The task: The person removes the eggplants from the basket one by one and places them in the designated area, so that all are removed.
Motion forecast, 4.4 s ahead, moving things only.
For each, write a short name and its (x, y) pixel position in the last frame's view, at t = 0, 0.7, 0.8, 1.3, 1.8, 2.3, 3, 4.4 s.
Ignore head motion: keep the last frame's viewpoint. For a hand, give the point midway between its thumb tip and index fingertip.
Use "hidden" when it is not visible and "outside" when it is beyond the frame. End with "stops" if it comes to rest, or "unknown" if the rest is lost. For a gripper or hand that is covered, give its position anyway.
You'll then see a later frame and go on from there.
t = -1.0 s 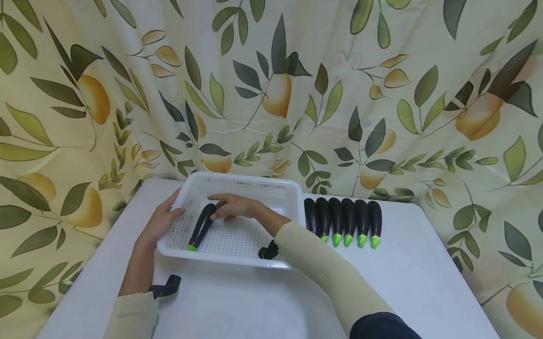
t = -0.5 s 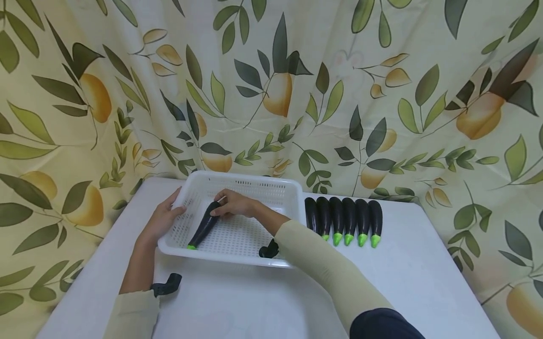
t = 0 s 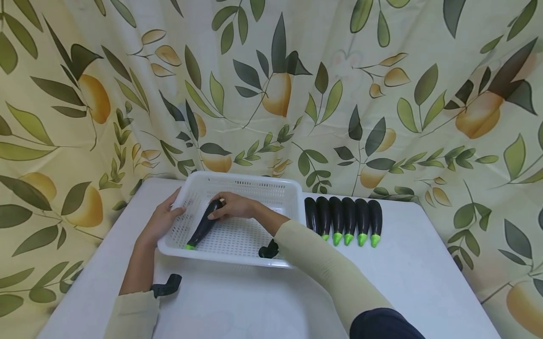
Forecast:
dark purple eggplant with green stem: (204, 223) (207, 223) (208, 222) (215, 222) (227, 211) (244, 210) (259, 211) (300, 211)
right hand: (220, 211) (219, 208) (219, 208) (221, 205) (232, 195) (248, 194) (265, 193) (312, 191)

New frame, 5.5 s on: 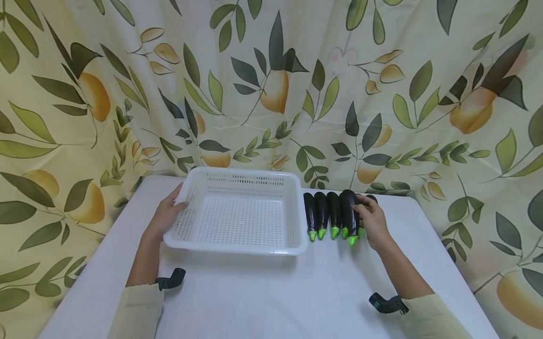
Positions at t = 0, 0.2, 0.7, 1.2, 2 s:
dark purple eggplant with green stem: (350, 217) (362, 215) (380, 218) stops
right hand: (366, 199) (378, 199) (395, 205) (403, 205) (399, 206)

